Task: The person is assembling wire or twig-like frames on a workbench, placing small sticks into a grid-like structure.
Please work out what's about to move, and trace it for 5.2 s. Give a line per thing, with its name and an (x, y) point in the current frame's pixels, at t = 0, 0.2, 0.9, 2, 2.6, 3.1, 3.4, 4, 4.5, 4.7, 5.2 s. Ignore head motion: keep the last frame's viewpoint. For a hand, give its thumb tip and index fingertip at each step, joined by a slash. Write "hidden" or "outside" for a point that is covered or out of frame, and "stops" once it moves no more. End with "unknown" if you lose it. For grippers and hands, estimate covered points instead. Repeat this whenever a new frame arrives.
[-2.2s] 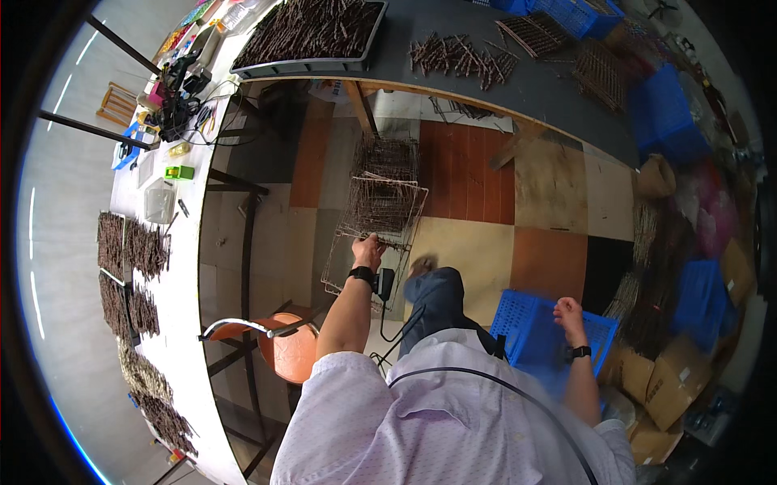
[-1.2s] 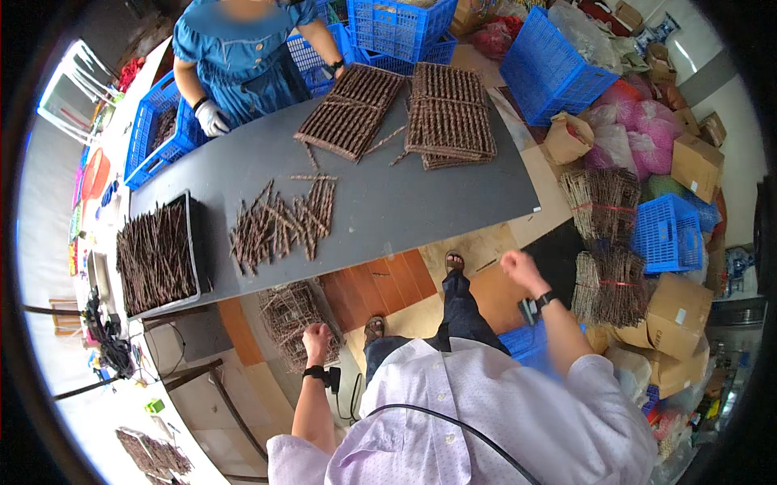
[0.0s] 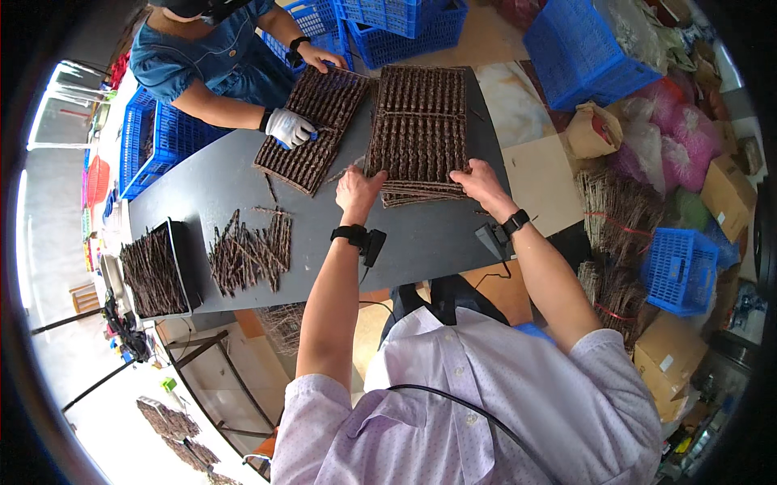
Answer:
wire rack holding brown sticks: (419, 121) (413, 124) (419, 122) (418, 119) (401, 90) (314, 311) (309, 408) (327, 465) outside outside outside
left hand: (385, 176)/(362, 179) (381, 177)/(359, 178) (389, 177)/(365, 172) (392, 172)/(396, 183) (369, 152)/(352, 145) (291, 373)/(267, 353) (319, 436)/(304, 425) (355, 476)/(357, 473) outside outside outside
right hand: (451, 174)/(464, 173) (447, 170)/(455, 168) (456, 171)/(474, 164) (457, 156)/(460, 164) (422, 180)/(421, 175) (374, 233)/(350, 208) (308, 357)/(301, 329) (291, 439)/(285, 431) outside/(307, 483) outside/(310, 484) outside

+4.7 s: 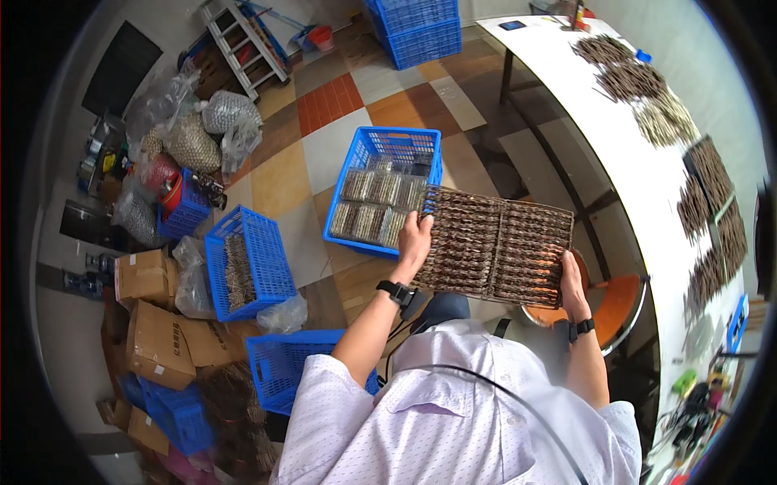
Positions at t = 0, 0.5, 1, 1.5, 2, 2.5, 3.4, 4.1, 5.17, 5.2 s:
wire rack holding brown sticks: (495, 249) (515, 152) (547, 90) (557, 97) (559, 95) (559, 93) (559, 89) (564, 79) (559, 85) (559, 85)
left hand: (429, 216)/(419, 213) (476, 122)/(467, 126) (521, 61)/(507, 48) (557, 84)/(563, 76) (557, 90)/(566, 84) unknown
right hand: (568, 253)/(556, 248) (577, 166)/(562, 169) (591, 120)/(587, 129) (586, 127)/(584, 136) (598, 117)/(596, 125) (597, 99)/(597, 109) (555, 106)/(573, 96) (557, 104)/(573, 97) (564, 107)/(575, 92) (564, 107)/(576, 92)

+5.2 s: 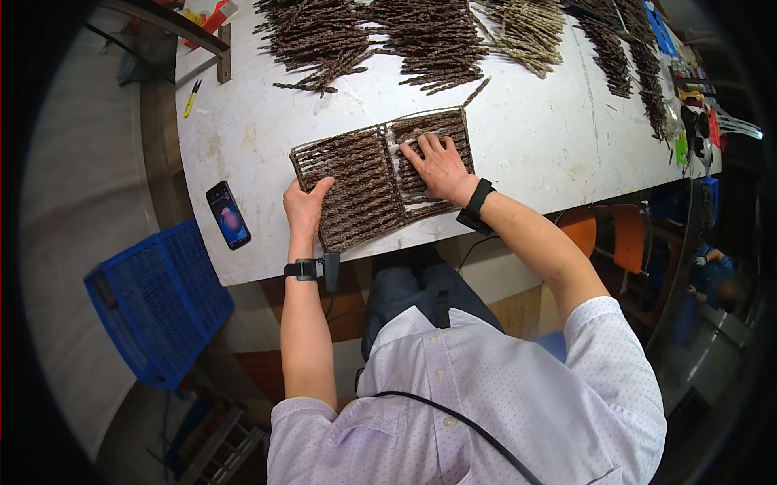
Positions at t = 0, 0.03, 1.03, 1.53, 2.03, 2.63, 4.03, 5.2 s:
large bunch of brown sticks: (432, 158) (432, 158) (433, 151) (464, 128) (384, 96) (350, 82) hidden hidden
left hand: (330, 179)/(322, 179) (330, 179)/(322, 178) (384, 180)/(373, 154) (385, 183)/(374, 156) (400, 181)/(387, 154) (393, 198)/(389, 168) (382, 192)/(377, 162) (382, 190)/(377, 161)
right hand: (430, 185)/(401, 144) (430, 185)/(402, 143) (437, 163)/(436, 132) (480, 108)/(473, 107) (403, 84)/(387, 91) (364, 70)/(361, 78) (415, 134)/(411, 128) (416, 137)/(413, 135)

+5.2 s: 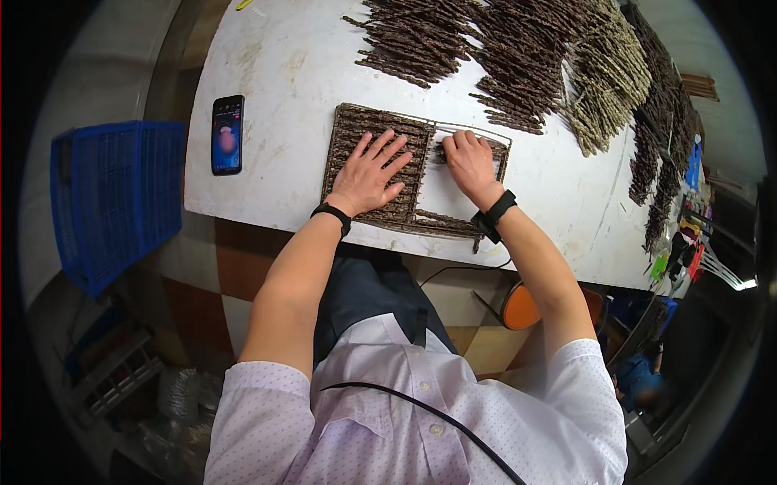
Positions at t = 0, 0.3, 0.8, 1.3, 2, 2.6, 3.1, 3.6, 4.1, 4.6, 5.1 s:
wire rack holding brown sticks: (420, 173) (421, 173) (423, 173) (419, 174) (417, 169) (423, 163) (415, 158) (419, 156) (421, 157) stops
small bunch of brown sticks: (459, 152) (487, 151) (536, 175) (444, 216) (450, 212) (455, 204) (460, 178) (485, 135) (432, 45) hidden hidden
single brown stick: (481, 230) (481, 230) (481, 230) (481, 230) (481, 230) (481, 230) (481, 230) (481, 230) (483, 211) (484, 191) (490, 226)
right hand: (456, 150)/(454, 146) (485, 151)/(486, 141) (553, 164)/(548, 167) (437, 229)/(443, 209) (441, 222)/(438, 213) (448, 208)/(445, 200) (456, 183)/(457, 182) (491, 129)/(498, 115) (466, 32)/(450, 43) (482, 215)/(483, 218) (492, 253)/(495, 251)

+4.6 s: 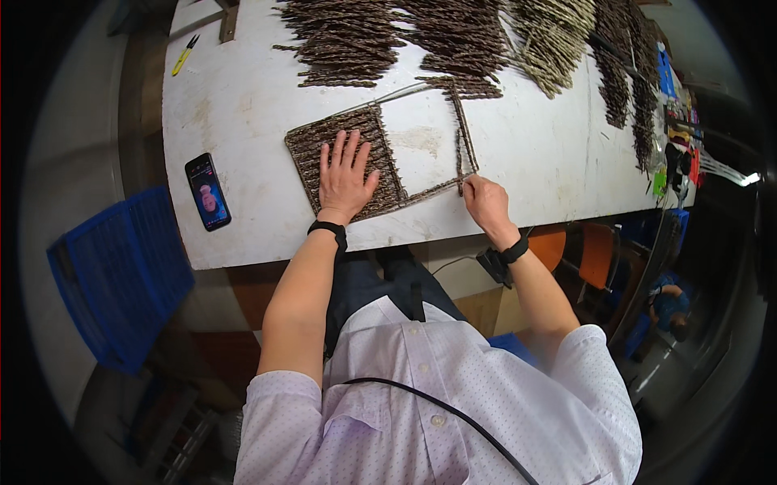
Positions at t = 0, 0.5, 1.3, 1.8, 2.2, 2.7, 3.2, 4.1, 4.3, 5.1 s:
wire rack holding brown sticks: (389, 153) (390, 152) (392, 154) (392, 154) (392, 154) (392, 154) (392, 154) (381, 174) (368, 190) (375, 203)
single brown stick: (460, 164) (481, 195) (504, 172) (502, 177) (540, 158) (511, 124) (477, 96) hidden hidden hidden
single brown stick: (432, 190) (432, 190) (441, 176) (442, 179) (426, 192) (423, 158) (438, 126) hidden hidden hidden
single brown stick: hidden (531, 125) (531, 125) (531, 125) (531, 125) (520, 127) (491, 99) hidden hidden hidden
right hand: (465, 187)/(467, 189) (488, 217)/(490, 215) (463, 185)/(462, 184) (451, 183)/(450, 179) (501, 172)/(501, 172) (517, 151)/(516, 146) (500, 111)/(496, 105) (443, 149)/(449, 142) (451, 189)/(456, 187) (444, 169)/(454, 159)

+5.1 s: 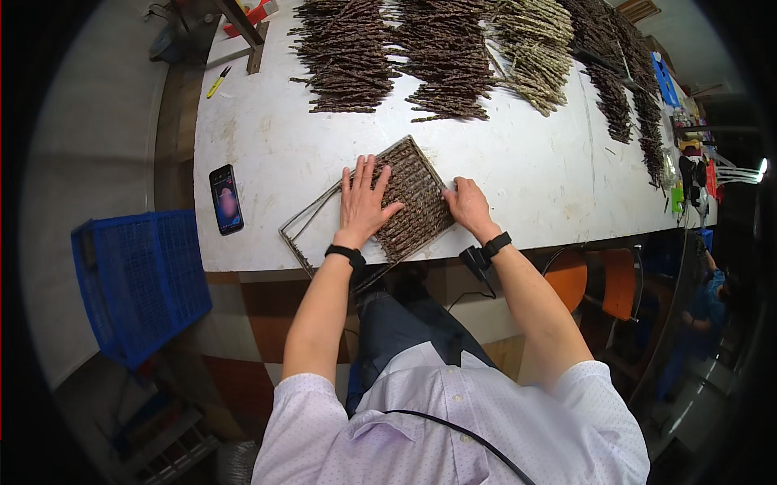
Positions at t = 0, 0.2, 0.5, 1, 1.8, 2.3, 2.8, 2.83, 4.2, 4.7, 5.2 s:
wire rack holding brown sticks: (370, 212) (371, 212) (362, 220) (356, 231) (359, 233) (367, 196) (374, 192) (374, 191) (363, 185) (363, 192) (362, 195)
left hand: (396, 203)/(380, 165) (388, 206)/(353, 188) (390, 209)/(363, 188) (390, 214)/(367, 194) (310, 268)/(312, 269) (373, 188)/(352, 166) (393, 197)/(375, 170) (393, 197)/(376, 171) (381, 189)/(369, 171) (379, 185)/(365, 169) (380, 189)/(355, 181)
right hand: (445, 191)/(455, 183) (441, 197)/(452, 187) (439, 203)/(448, 197) (436, 204)/(446, 198) (434, 208)/(446, 203) (440, 204)/(453, 204) (447, 170)/(447, 188) (447, 166)/(447, 185) (432, 136)/(436, 153) (418, 171)/(434, 151) (414, 211)/(391, 156)

